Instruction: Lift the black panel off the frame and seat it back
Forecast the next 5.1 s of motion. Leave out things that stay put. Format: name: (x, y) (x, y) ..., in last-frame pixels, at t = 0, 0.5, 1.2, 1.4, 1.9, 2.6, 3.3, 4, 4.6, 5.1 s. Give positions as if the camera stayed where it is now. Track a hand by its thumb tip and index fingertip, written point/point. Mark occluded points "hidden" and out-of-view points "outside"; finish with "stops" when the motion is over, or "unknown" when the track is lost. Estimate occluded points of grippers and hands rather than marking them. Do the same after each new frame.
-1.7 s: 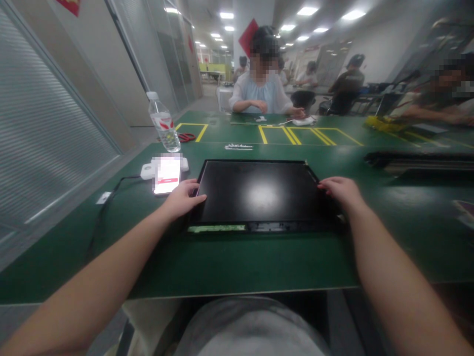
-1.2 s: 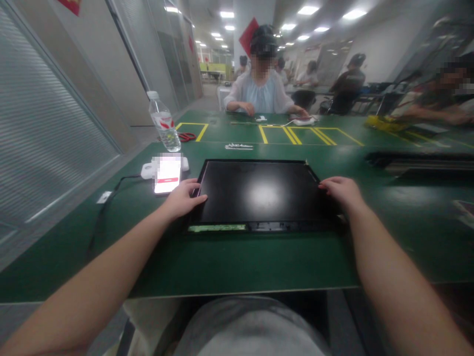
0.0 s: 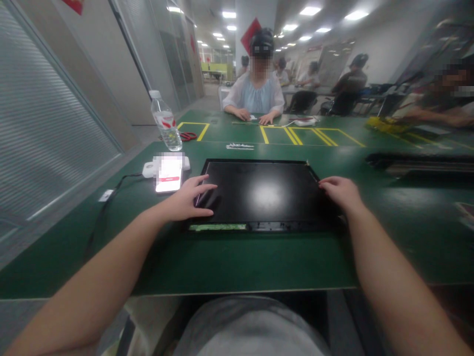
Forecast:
left hand: (214, 214)/(216, 189) (208, 222)/(221, 199) (208, 220)/(223, 204) (207, 220)/(222, 204) (207, 219)/(221, 207) (208, 220)/(222, 206) (209, 220)/(222, 207) (213, 220)/(221, 204) (202, 195)/(208, 183) (198, 188)/(202, 173)

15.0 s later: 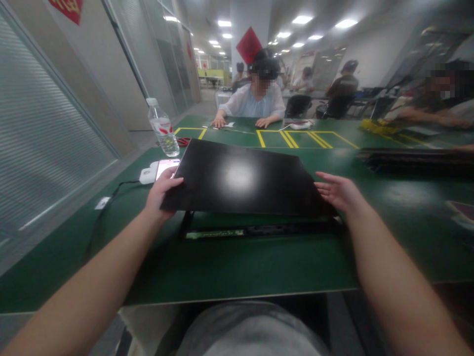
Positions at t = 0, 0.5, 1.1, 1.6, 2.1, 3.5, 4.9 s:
black flat display panel: (243, 179) (242, 179) (253, 187) stops
left hand: (187, 180)/(183, 170) (185, 184)/(179, 173) (207, 196)/(198, 183) stops
right hand: (321, 181)/(316, 175) (321, 179)/(316, 174) (324, 180)/(322, 179) (323, 180)/(320, 179) (322, 181)/(319, 181) (318, 184)/(315, 185) (318, 187)/(315, 187)

